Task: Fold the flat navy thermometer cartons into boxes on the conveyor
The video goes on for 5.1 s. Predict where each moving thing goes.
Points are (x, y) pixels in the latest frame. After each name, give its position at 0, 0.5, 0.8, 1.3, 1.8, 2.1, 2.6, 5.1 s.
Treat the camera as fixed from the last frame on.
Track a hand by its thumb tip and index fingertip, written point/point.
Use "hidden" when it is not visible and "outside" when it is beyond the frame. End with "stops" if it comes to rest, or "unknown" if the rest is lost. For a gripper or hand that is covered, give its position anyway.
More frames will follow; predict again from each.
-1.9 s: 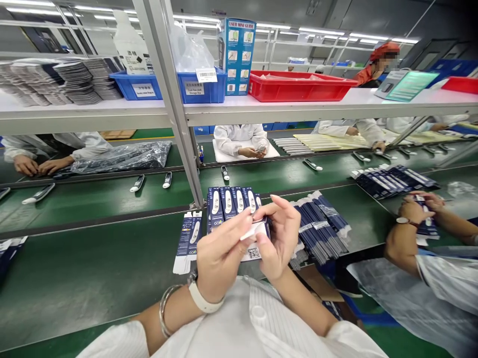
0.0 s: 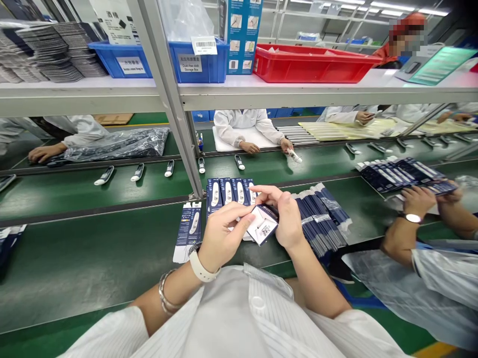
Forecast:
navy thermometer carton: (261, 223) (256, 220) (250, 219) (251, 216) (250, 218) (252, 216) (254, 211) hidden
stack of folded navy boxes: (230, 194) (230, 194) (230, 194) (230, 194) (230, 194) (230, 194) (230, 194) (243, 223)
left hand: (254, 218)/(260, 213) (252, 212)/(254, 217) (249, 208)/(250, 215) (250, 219)/(245, 206) (245, 218)/(250, 220) (246, 217)/(250, 215) (251, 222)/(242, 194) (204, 222)/(217, 226)
right hand: (285, 193)/(251, 190) (277, 204)/(250, 194) (270, 210)/(249, 196) (268, 208)/(251, 195) (267, 214)/(248, 201) (270, 209)/(249, 203) (260, 230)/(259, 192) unknown

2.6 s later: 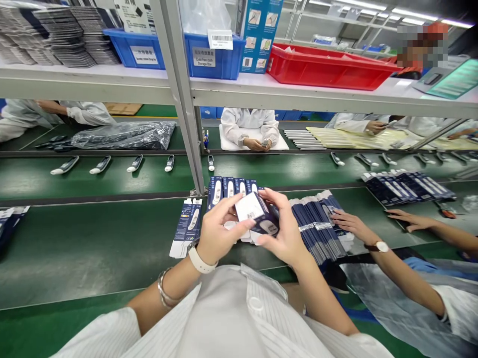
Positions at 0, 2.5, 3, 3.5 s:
stack of folded navy boxes: (232, 192) (243, 223) (239, 239) (233, 229)
left hand: (254, 223)/(246, 194) (204, 219)/(217, 224) (209, 258)/(223, 259) unknown

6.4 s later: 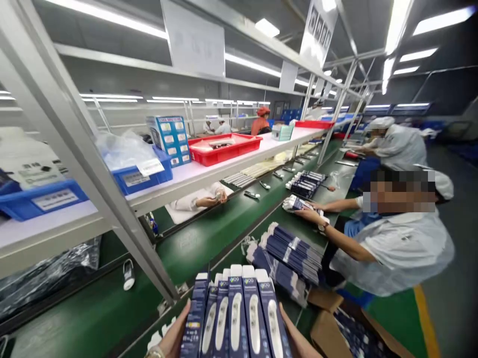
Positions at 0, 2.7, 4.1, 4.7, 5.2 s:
stack of folded navy boxes: (235, 316) (200, 218) outside stops
navy thermometer carton: outside outside outside (186, 357) outside
left hand: (193, 295)/(207, 300) (172, 233)/(164, 242) outside outside outside

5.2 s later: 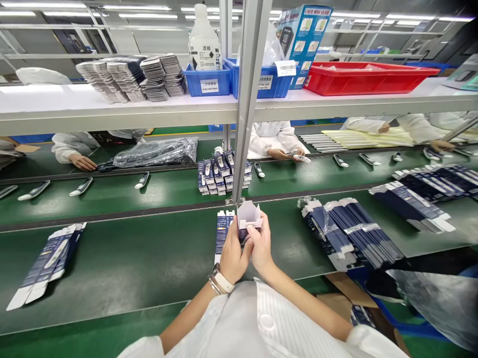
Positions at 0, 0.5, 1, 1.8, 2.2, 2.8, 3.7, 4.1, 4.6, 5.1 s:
navy thermometer carton: (249, 221) (254, 229) (252, 242) (264, 273) (267, 278) (267, 247) (263, 229) stops
navy thermometer carton: (223, 232) (223, 232) (223, 232) (223, 232) (223, 232) (223, 232) (235, 237) (244, 249) (246, 249) (252, 244)
left hand: (250, 240)/(241, 218) (242, 235)/(242, 217) (243, 231)/(246, 219) (255, 245)/(252, 233) (257, 242)/(255, 231) (240, 224)/(232, 217) (228, 236)/(224, 236) (235, 242)/(236, 239) (249, 253)/(246, 246) (246, 244)/(247, 249)
right hand: (247, 226)/(251, 211) (252, 230)/(252, 220) (257, 232)/(265, 213) (267, 228)/(249, 231) (273, 225)/(253, 231) (258, 234)/(265, 219) (246, 233)/(244, 231) (250, 228)/(246, 221) (244, 229)/(246, 225) (268, 220)/(258, 221)

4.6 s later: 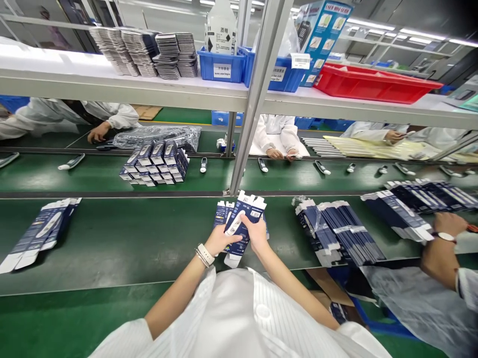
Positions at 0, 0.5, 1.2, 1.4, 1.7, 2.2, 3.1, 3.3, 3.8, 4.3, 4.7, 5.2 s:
navy thermometer carton: (265, 205) (265, 205) (265, 205) (265, 205) (265, 205) (265, 205) (265, 205) (265, 205) (265, 205) (265, 205) (265, 205) (276, 201)
navy thermometer carton: (243, 227) hidden hidden hidden hidden (273, 223) (287, 220) (292, 217) (303, 199) (264, 229) (266, 217) (270, 211)
left hand: (243, 238)/(241, 232) (242, 228)/(241, 234) (244, 221)/(249, 211) (249, 222)/(251, 215) (249, 220)/(250, 214) (255, 237)/(259, 230) (260, 227)/(258, 218) (260, 225)/(258, 216) (248, 213)/(239, 201) unknown
right hand: (241, 215)/(243, 213) (265, 207)/(255, 210) (253, 219)/(258, 213) (257, 219)/(261, 210) (259, 219)/(268, 205) (275, 221)/(272, 204) (277, 217)/(272, 202) (280, 213)/(272, 200) (258, 222)/(263, 206) (250, 234)/(259, 219) (256, 232)/(261, 218) (261, 219)/(273, 207)

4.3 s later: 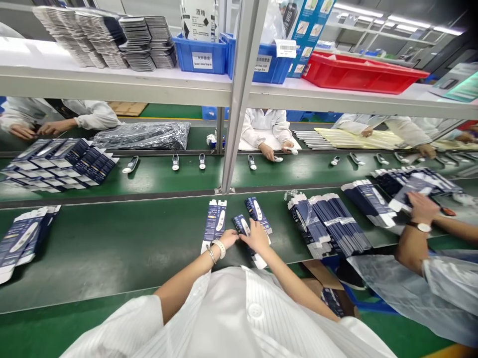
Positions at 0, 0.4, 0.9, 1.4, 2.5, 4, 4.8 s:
navy thermometer carton: (258, 213) (258, 213) (264, 203) (260, 201) (263, 209) stops
navy thermometer carton: (249, 240) (250, 228) (258, 217) (253, 210) stops
navy thermometer carton: (214, 224) (214, 224) (217, 219) (216, 220) (216, 224) (239, 223) (242, 233)
right hand: (243, 233)/(252, 218) (249, 230)/(254, 216) (253, 217)/(266, 204) (250, 209)/(265, 198) (247, 221)/(256, 203) (247, 208)/(244, 204) (245, 218)/(252, 207)

